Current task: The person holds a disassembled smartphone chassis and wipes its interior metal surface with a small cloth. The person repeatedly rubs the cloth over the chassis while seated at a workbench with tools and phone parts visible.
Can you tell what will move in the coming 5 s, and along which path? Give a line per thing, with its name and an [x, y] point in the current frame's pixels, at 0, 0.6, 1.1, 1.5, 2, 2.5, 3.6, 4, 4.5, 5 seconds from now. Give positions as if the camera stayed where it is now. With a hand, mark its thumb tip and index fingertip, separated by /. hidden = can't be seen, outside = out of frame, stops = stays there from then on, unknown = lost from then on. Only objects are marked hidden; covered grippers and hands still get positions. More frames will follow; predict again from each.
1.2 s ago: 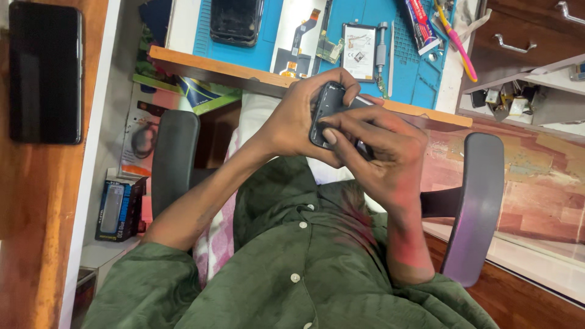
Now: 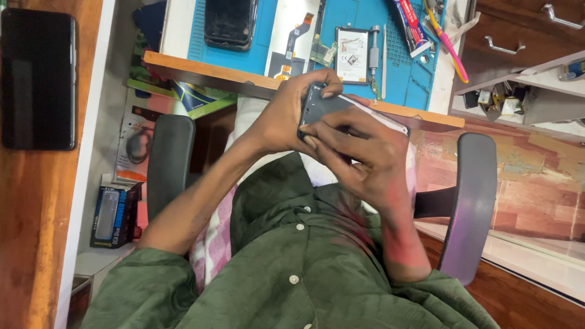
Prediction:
smartphone chassis: [350, 123] [335, 101] [339, 109] [341, 113] [349, 122] [337, 114] [341, 120] [341, 121] [345, 124] [343, 126]
left hand: [335, 153]/[323, 104] [321, 133]/[319, 80] [328, 141]/[326, 88] [329, 145]/[320, 92] [336, 142]/[325, 94] [328, 149]/[324, 94] [332, 156]/[332, 102] [330, 157]/[331, 103] [335, 160]/[334, 106] [336, 165]/[355, 81]
right hand: [315, 138]/[311, 125] [306, 102]/[308, 87] [315, 110]/[316, 93] [314, 121]/[310, 107] [303, 158]/[291, 153] [314, 121]/[315, 100] [315, 129]/[314, 116] [318, 128]/[318, 111] [323, 129]/[322, 113] [328, 135]/[328, 117]

